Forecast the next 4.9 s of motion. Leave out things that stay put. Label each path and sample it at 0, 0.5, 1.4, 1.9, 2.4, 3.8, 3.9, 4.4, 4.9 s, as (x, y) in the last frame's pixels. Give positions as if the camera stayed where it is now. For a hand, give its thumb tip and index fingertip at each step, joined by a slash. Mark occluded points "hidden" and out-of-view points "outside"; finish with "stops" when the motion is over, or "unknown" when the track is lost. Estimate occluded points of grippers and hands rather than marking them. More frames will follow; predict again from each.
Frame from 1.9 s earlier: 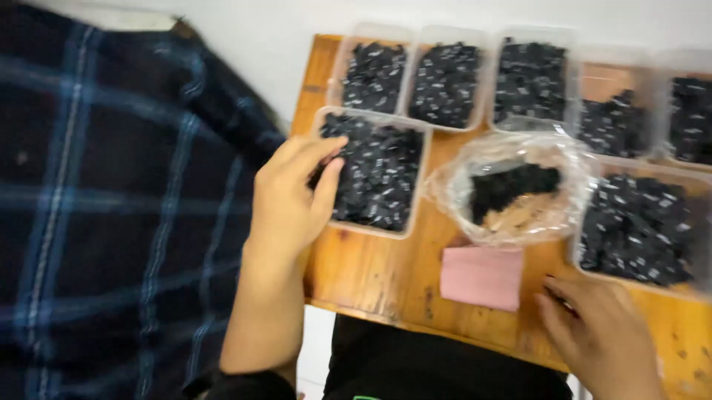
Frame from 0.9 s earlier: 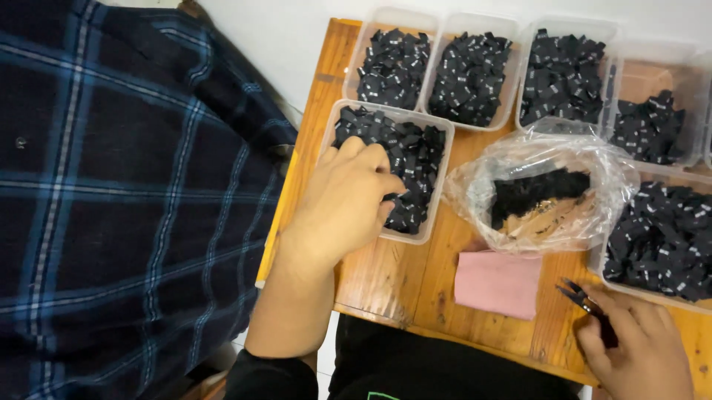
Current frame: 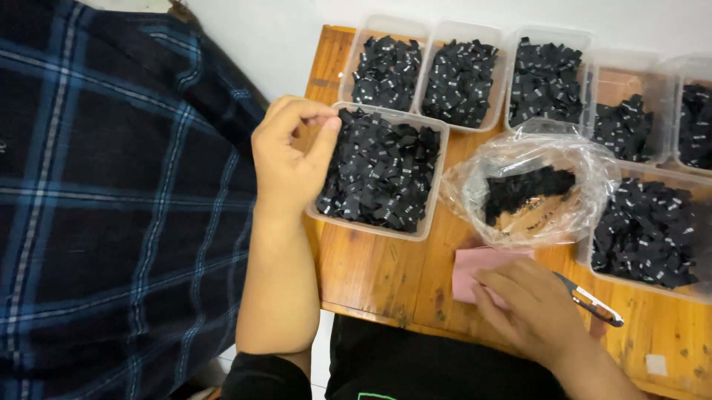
small black fabric size label: hidden hidden hidden hidden (527, 211) (524, 192) (525, 193) (523, 193) (525, 199)
left hand: (332, 117)/(335, 120) (388, 199)/(402, 199) (397, 178)/(402, 152) (401, 177)/(404, 147) (530, 206)/(540, 169) (521, 200)/(522, 178) (524, 201)/(525, 179) (521, 200)/(522, 184) (525, 206)/(526, 188)
right hand: (477, 288)/(478, 282) (447, 233)/(444, 227) (457, 241)/(455, 233) (464, 234)/(461, 223) (542, 210)/(532, 182) (523, 206)/(521, 199) (525, 203)/(522, 200) (525, 205)/(521, 203) (528, 206)/(528, 195)

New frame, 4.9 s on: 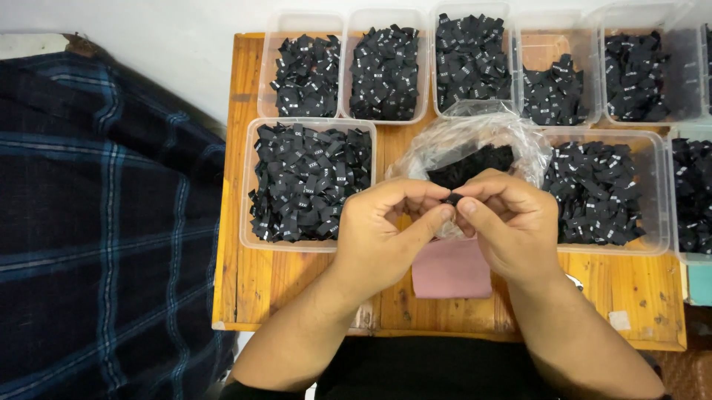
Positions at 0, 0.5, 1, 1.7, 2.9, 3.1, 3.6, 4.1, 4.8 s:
black thread snips: (572, 281) (572, 281) (572, 281) (572, 281) (572, 281) (572, 281) (546, 272) (549, 275) (484, 213)
left hand: (451, 209)/(448, 190) (451, 210)/(452, 191) (452, 212)/(454, 191) (454, 208)/(454, 196) (448, 202)/(452, 193) (441, 197)/(444, 188) (448, 215)/(454, 202) (447, 214)/(454, 203) (439, 201)/(436, 190)
right hand: (462, 202)/(459, 192) (468, 194)/(464, 193) (464, 200)/(460, 189) (464, 198)/(461, 194) (461, 198)/(460, 195) (469, 196)/(466, 193) (541, 289)/(554, 262) (543, 293)/(549, 278) (472, 220)/(462, 194)

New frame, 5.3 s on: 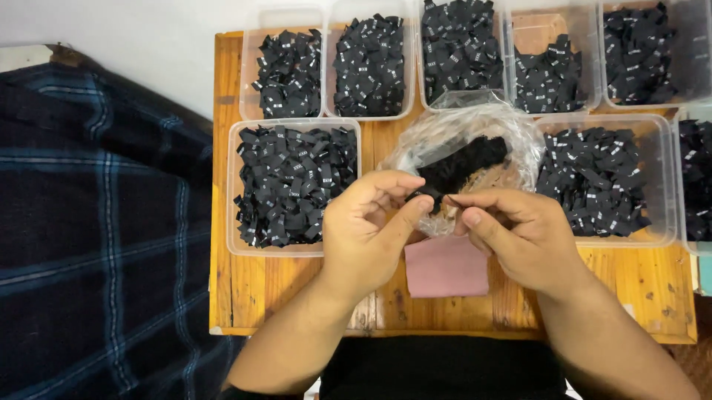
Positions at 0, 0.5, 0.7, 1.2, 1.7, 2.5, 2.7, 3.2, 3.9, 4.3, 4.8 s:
black thread snips: (465, 209) (460, 211) (461, 211) (460, 211) (461, 210) (463, 209) (463, 208) (463, 207) (469, 208) (472, 213) (482, 213)
left hand: (425, 200)/(419, 184) (434, 206)/(426, 194) (436, 206)/(428, 195) (435, 203)/(427, 194) (436, 206)/(428, 194) (436, 206)/(428, 194) (438, 206)/(429, 194) (437, 206)/(428, 195) (434, 206)/(435, 190) (436, 205)/(441, 192) (438, 206)/(444, 190)

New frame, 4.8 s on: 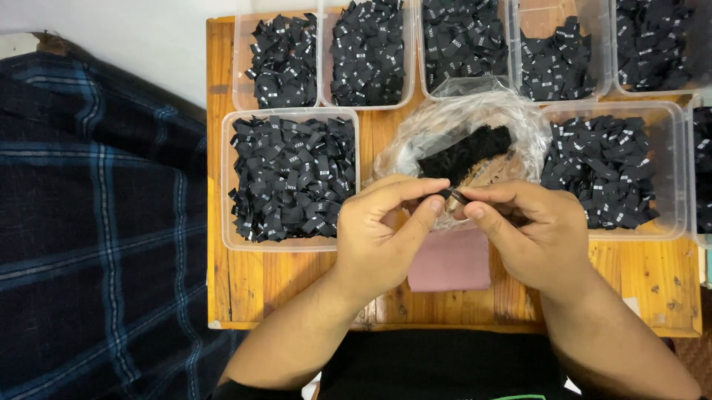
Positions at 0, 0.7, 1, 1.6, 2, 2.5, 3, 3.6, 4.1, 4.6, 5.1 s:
black thread snips: (485, 208) (488, 209) (487, 209) (488, 211) (490, 210) (496, 199) (506, 199) (506, 200) (503, 194) (513, 186) (506, 199)
small black fabric size label: (445, 193) (448, 196) (448, 195) (449, 196) (449, 197) (447, 195) (450, 197) (453, 197) (453, 197) (456, 199) (460, 211)
left hand: (439, 200)/(445, 184) (442, 201)/(451, 184) (441, 201)/(450, 184) (444, 202)/(451, 186) (444, 203)/(451, 187) (439, 201)/(436, 171) (440, 207)/(436, 182) (445, 205)/(440, 180) (449, 205)/(443, 177) (451, 207)/(444, 179) (463, 218)/(461, 194)
right hand: (470, 208)/(466, 192) (468, 212)/(465, 192) (469, 211)/(466, 193) (465, 213)/(467, 191) (464, 210)/(466, 192) (477, 205)/(469, 175) (469, 201)/(468, 192) (469, 201)/(468, 193) (471, 203)/(461, 175) (482, 193)/(473, 183) (466, 205)/(465, 197)

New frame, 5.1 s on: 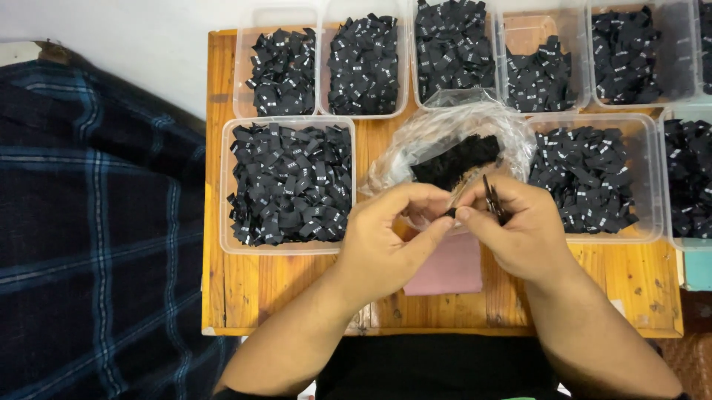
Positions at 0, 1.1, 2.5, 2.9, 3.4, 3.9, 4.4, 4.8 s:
black thread snips: (494, 202) (494, 203) (495, 201) (496, 199) (497, 196) (499, 198) (475, 203) (462, 208)
small black fabric size label: (451, 213) (434, 199) (447, 206) (449, 207) (445, 201) (448, 204) (429, 194) (437, 203)
left hand: (453, 219)/(452, 197) (429, 202)/(424, 194) (447, 208)/(441, 199) (448, 212)/(442, 203) (442, 206)/(437, 196) (445, 208)/(441, 198) (423, 201)/(420, 185) (432, 210)/(433, 195)
right hand: (456, 209)/(456, 201) (454, 206)/(450, 188) (449, 201)/(451, 191) (454, 203)/(455, 197) (459, 200)/(455, 188) (455, 201)/(456, 193) (465, 200)/(444, 185) (451, 208)/(440, 191)

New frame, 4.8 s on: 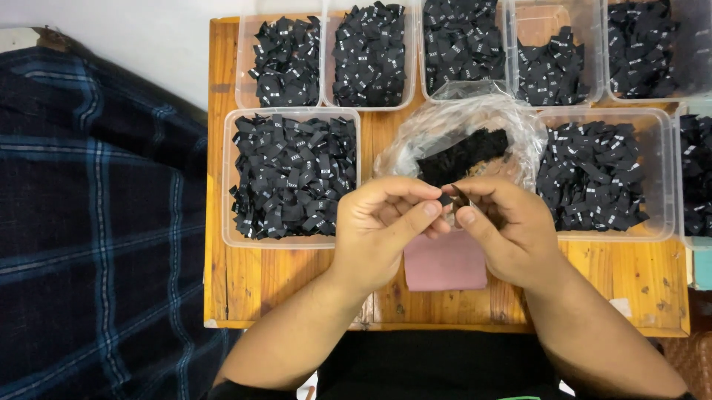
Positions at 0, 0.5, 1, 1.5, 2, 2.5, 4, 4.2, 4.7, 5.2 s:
left hand: (439, 206)/(440, 190) (439, 208)/(443, 192) (445, 211)/(446, 193) (445, 210)/(448, 190) (445, 206)/(447, 183) (431, 197)/(428, 182) (436, 201)/(433, 191) stops

